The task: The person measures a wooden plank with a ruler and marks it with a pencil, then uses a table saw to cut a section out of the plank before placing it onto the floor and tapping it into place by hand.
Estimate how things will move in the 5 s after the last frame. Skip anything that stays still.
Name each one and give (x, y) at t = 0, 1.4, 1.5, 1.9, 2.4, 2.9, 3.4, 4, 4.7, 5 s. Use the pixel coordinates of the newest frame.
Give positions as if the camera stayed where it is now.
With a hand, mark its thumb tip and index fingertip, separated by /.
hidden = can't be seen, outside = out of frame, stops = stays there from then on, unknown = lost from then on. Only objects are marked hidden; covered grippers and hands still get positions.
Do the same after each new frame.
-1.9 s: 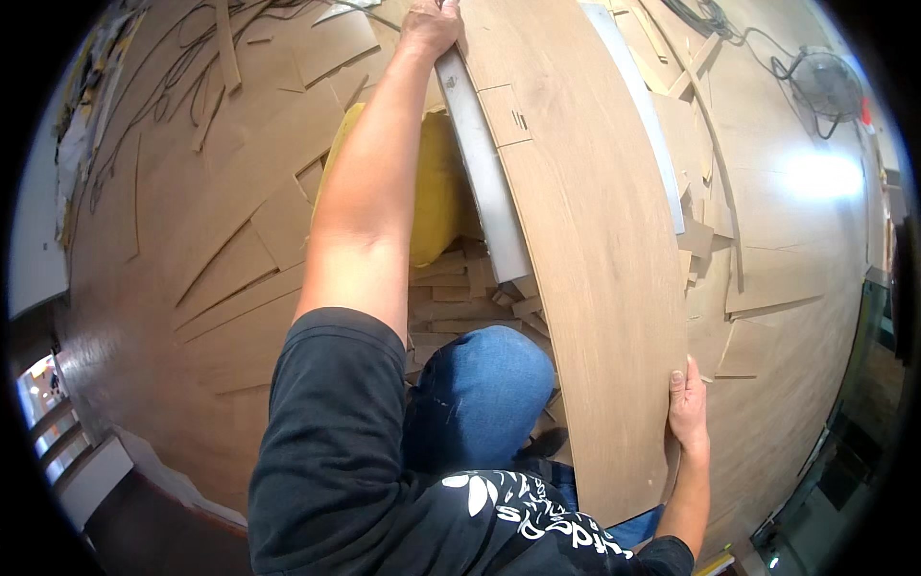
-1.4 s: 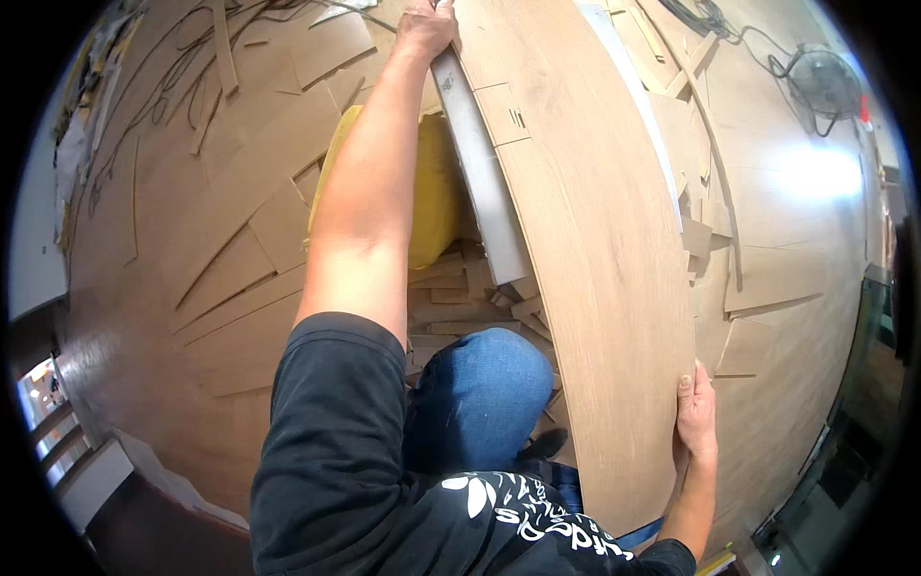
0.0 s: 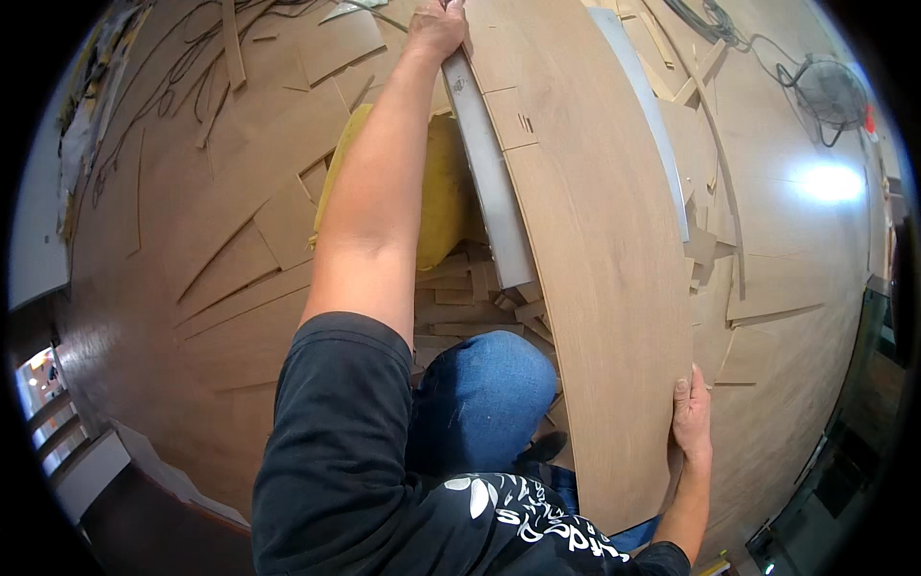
left hand: (455, 0)/outside (456, 2)/outside (458, 2)/outside (460, 3)/outside (463, 4)/outside (467, 4)/outside (467, 6)/(463, 2) (466, 9)/(470, 5) (475, 12)/(478, 7) (476, 12)/(480, 7)
right hand: (682, 378)/(680, 358) (679, 377)/(676, 358) (679, 380)/(678, 359) (678, 382)/(676, 363) (676, 383)/(675, 363) (675, 387)/(673, 366) (674, 391)/(673, 372) (674, 394)/(671, 373) (672, 401)/(671, 380) (672, 403)/(671, 381)

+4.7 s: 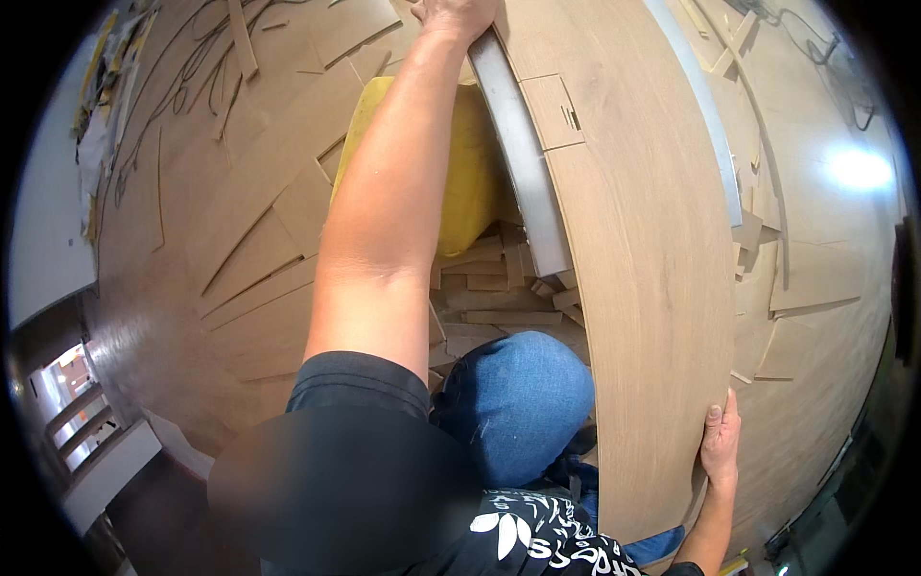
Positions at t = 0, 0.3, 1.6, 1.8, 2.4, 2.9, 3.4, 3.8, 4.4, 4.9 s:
light oak floor plank: (640, 215) (643, 216) (642, 213) (642, 211) (642, 204) (642, 199) stops
right hand: (716, 404)/(715, 379) (716, 406)/(715, 381) (723, 403)/(719, 379) (723, 400)/(720, 377) (721, 389)/(720, 364) (720, 385)/(720, 359) stops

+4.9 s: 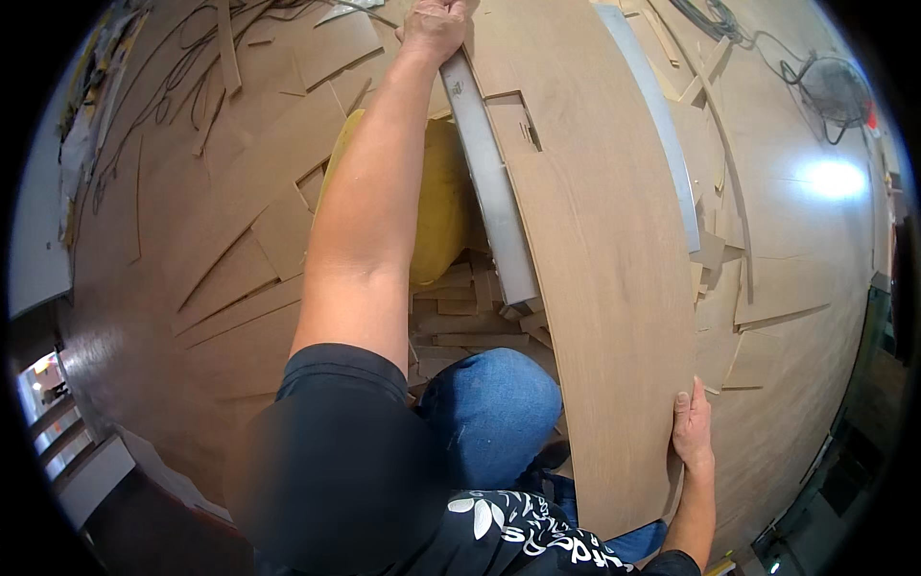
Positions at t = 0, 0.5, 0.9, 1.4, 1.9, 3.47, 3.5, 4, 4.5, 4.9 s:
light oak floor plank: (603, 225) (603, 226) (604, 228) (602, 227) (602, 228) (599, 231) (604, 222) (743, 232) (752, 368) (811, 502)
left hand: outside outside (462, 1)/outside (462, 1)/outside (459, 2)/outside (464, 3)/outside (465, 4)/outside outside (647, 43)/(637, 32) unknown
right hand: (682, 392)/(682, 369) (683, 394)/(682, 370) (685, 394)/(683, 372) (683, 394)/(683, 369) (682, 393)/(682, 370) (681, 389)/(680, 370) (682, 388)/(680, 369) (741, 469)/(729, 453) (692, 538)/(683, 530) outside

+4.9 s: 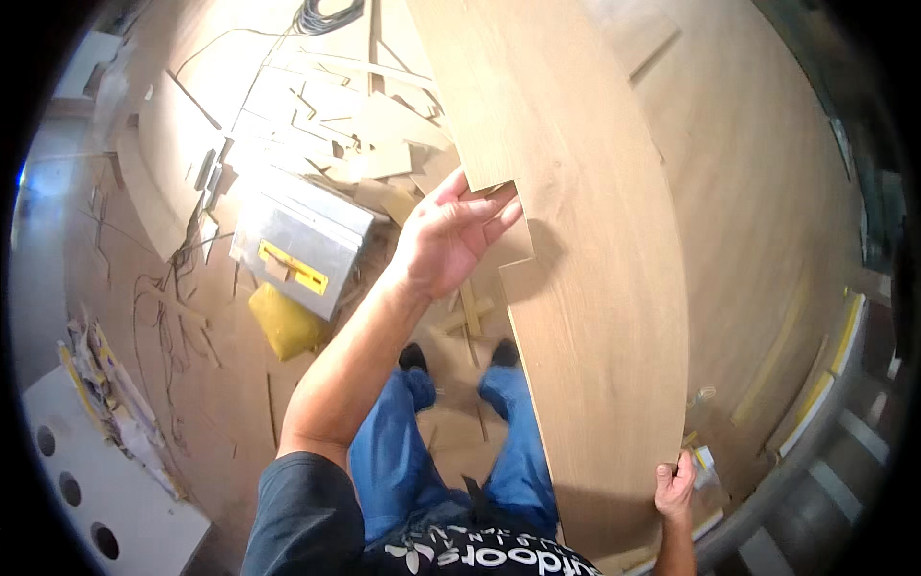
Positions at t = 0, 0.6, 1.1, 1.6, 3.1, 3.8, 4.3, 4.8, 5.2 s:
light oak floor plank: (590, 259) (844, 374) hidden hidden (772, 481) (766, 523) (771, 522) (779, 504) (779, 468)
left hand: (483, 198)/(494, 156) (866, 175)/(836, 147) unknown
right hand: (660, 467)/(666, 460) (757, 531)/(760, 514) (862, 448)/(850, 444) unknown

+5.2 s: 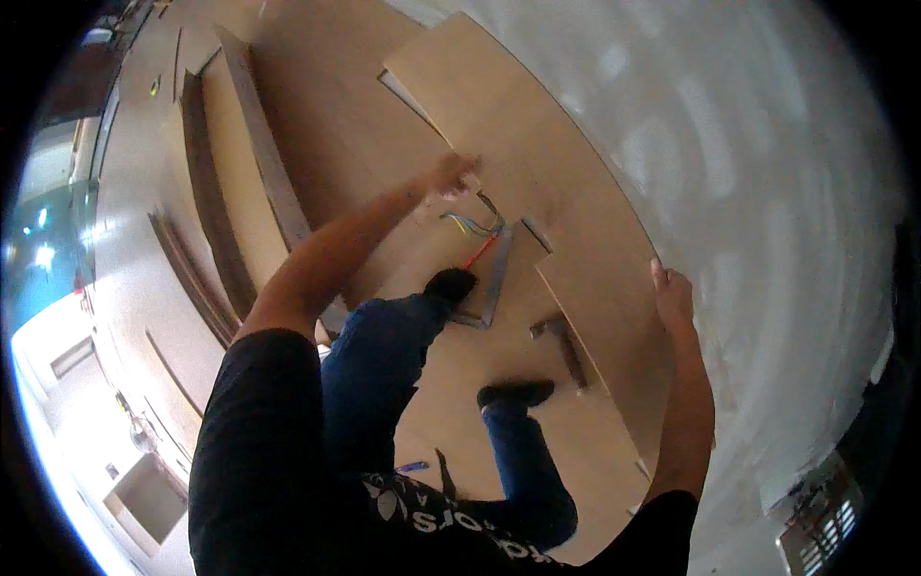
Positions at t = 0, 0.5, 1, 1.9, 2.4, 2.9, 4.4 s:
light oak floor plank: (564, 209) (543, 178) (540, 179) (562, 196) (557, 193) (559, 212) (560, 237)
left hand: (478, 178)/(476, 185) (467, 140)/(460, 154) (465, 144)/(457, 163) (535, 97)/(522, 94) (533, 98)/(520, 95) (510, 89)/(503, 84) (535, 101)/(516, 95)
right hand: (653, 261)/(660, 286) (617, 211)/(629, 228) (616, 206)/(627, 224) (614, 206)/(626, 220) (612, 211)/(625, 224) (660, 284)/(664, 294) (660, 375)/(672, 393)

